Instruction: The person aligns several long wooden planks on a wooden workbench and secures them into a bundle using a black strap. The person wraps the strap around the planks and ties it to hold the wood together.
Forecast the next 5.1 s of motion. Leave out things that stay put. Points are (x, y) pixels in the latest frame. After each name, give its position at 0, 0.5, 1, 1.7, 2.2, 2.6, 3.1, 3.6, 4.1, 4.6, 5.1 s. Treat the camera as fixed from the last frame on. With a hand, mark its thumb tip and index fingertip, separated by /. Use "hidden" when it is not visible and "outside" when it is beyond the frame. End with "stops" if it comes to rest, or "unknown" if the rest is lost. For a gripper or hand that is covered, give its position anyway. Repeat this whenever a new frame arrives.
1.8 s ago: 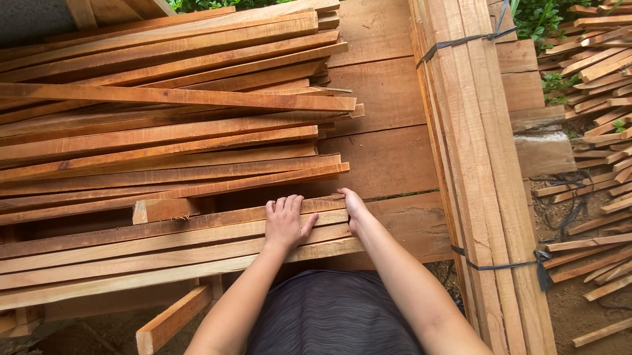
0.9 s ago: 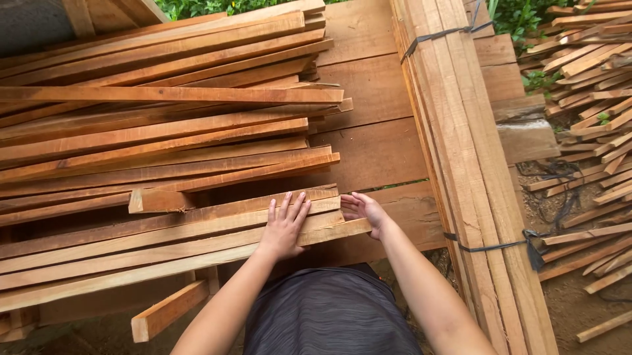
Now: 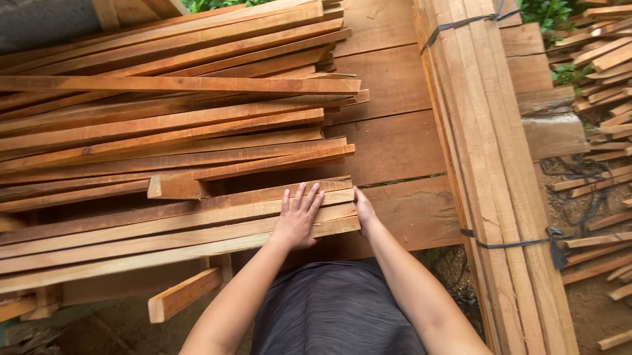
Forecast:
bundle of long wooden planks: (158, 239) (160, 233) (144, 242) (102, 240) (101, 234) (91, 239) (103, 234) (105, 228) (95, 234) (93, 233) (99, 233)
left hand: (315, 241)/(321, 193) (308, 240)/(316, 192) (276, 224)/(271, 191) (174, 234)/(156, 206) (142, 253)/(131, 222) (110, 268)/(91, 229) (103, 259)/(92, 224) (102, 257)/(95, 224) (95, 262)/(77, 237) (54, 243)/(93, 235) (56, 243)/(91, 235)
right hand: (356, 186)/(342, 187) (344, 182)/(341, 193) (272, 204)/(271, 191) (196, 229)/(218, 197) (191, 221)/(215, 192) (88, 274)/(92, 227) (119, 260)/(105, 220) (120, 257)/(97, 220) (86, 252)/(99, 213) (64, 238)/(111, 219) (72, 234)/(121, 210)

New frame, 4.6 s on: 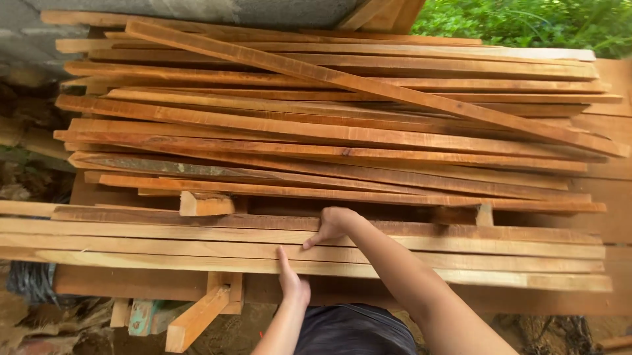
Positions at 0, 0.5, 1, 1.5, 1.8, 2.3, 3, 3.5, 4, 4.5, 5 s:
bundle of long wooden planks: (316, 247) (317, 247) (320, 249) (286, 239) (267, 252) (248, 246) (232, 247) (234, 248) (226, 248) (223, 246) (232, 242)
left hand: (276, 250)/(293, 246) (278, 251)/(291, 245) (278, 254)/(295, 248) (238, 316)/(243, 318) (157, 271)/(197, 270) (179, 261)/(207, 257) (199, 264)/(209, 253) (198, 262)/(208, 250) (173, 258)/(185, 246) (174, 262)/(185, 249) (197, 261)/(207, 250)
right hand: (305, 250)/(329, 234) (310, 246)/(322, 223) (312, 247)/(318, 216) (217, 252)/(214, 240) (166, 227)/(197, 219) (157, 202)/(202, 206) (138, 211)/(184, 211) (145, 211)/(187, 214) (128, 210)/(170, 214) (136, 203)/(179, 210) (159, 217)/(181, 210)

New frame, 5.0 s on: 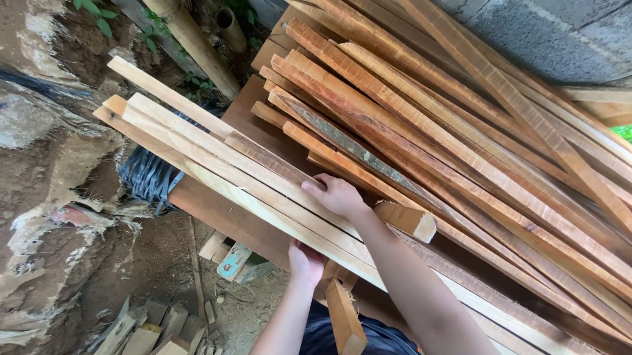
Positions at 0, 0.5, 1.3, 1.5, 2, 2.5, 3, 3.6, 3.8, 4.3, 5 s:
bundle of long wooden planks: (351, 241) (381, 262) (410, 268) (415, 271) (415, 271) (403, 264) (402, 263) (409, 266) (408, 266) (400, 261) (405, 264)
left hand: (292, 233)/(306, 227) (278, 227)/(299, 229) (303, 218)/(303, 219) (304, 214)/(297, 219) (298, 214)/(292, 218) (304, 218)/(294, 221) (300, 214)/(286, 220) (310, 216)/(294, 223) (307, 216)/(292, 222) (284, 214)/(278, 215) (287, 208)/(276, 215)
right hand: (307, 187)/(315, 183) (332, 268)/(332, 232) (456, 316)/(426, 302) (492, 326)/(446, 305) (499, 351)/(447, 309) (445, 322)/(440, 315) (447, 322)/(442, 312) stops

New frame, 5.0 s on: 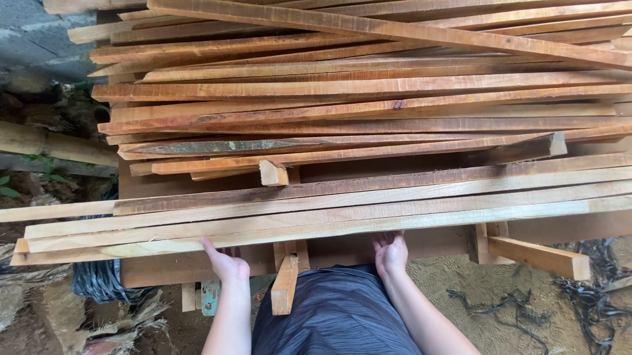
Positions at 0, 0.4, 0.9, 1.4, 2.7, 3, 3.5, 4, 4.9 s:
bundle of long wooden planks: (336, 208) (330, 207) (345, 208) (366, 206) (402, 201) (400, 199) (386, 206) (371, 202) (354, 202)
left hand: (200, 232)/(211, 242) (197, 230)/(210, 229) (188, 234)/(207, 238) (304, 287)/(308, 287) (352, 200)/(346, 220) (350, 204)/(347, 220) (349, 206)/(346, 220) (339, 209)/(336, 216) (327, 260)/(332, 254)
right hand: (402, 231)/(394, 222) (421, 232)/(403, 223) (426, 203)/(408, 207) (458, 211)/(431, 207) (390, 188)/(404, 186) (383, 194)/(401, 191) (383, 202)/(396, 190) (372, 199)/(380, 183) (364, 192)/(362, 169)

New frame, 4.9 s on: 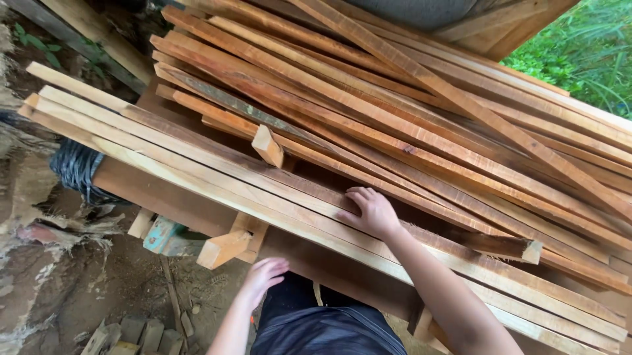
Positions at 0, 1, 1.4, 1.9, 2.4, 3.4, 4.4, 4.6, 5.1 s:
bundle of long wooden planks: (321, 214) (216, 183) (218, 180) (217, 184) (196, 173) (196, 173) (234, 186) (238, 190) (241, 193)
black strap: hidden hidden hidden hidden (112, 193) (135, 184) (236, 189) (239, 192) (242, 195)
left hand: (276, 261)/(284, 259) (204, 179)/(213, 191) (200, 182)/(212, 194) (205, 183)/(217, 202) (115, 186)/(111, 177) (125, 191)/(121, 180) (209, 195)/(223, 188) (208, 194)/(222, 189) (201, 193)/(214, 188)
right hand: (339, 215)/(348, 194) (206, 168)/(237, 167) (199, 160)/(227, 168) (204, 160)/(221, 152) (110, 199)/(114, 192) (148, 180)/(146, 185) (194, 131)/(232, 147) (193, 141)/(230, 150) (194, 139)/(231, 150)

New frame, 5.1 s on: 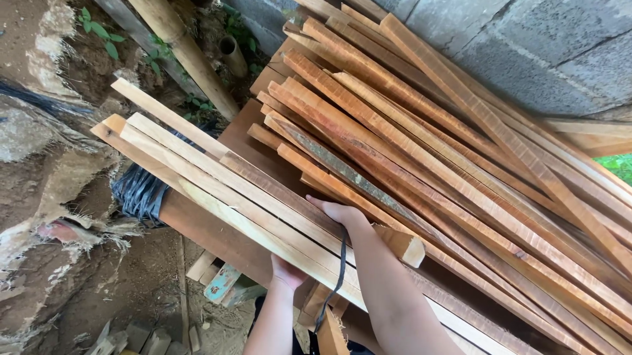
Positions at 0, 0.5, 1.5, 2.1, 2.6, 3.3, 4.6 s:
bundle of long wooden planks: (351, 270) (341, 265) (387, 300) (397, 301) (391, 292) stops
black strap: (343, 266) (346, 266) (357, 246) (360, 286) (358, 275) (351, 274) (328, 208)
left hand: (280, 241)/(292, 235) (276, 240)/(287, 234) (310, 296)/(318, 288) (321, 327)/(321, 339) (316, 325)/(313, 342) (298, 292)/(305, 290) (338, 232)/(341, 242)
right hand: (306, 197)/(326, 203) (311, 204)/(325, 209) (365, 272)/(360, 254) (370, 270)/(362, 259) (368, 270)/(361, 262) (356, 259)/(349, 248) (333, 214)/(335, 206)

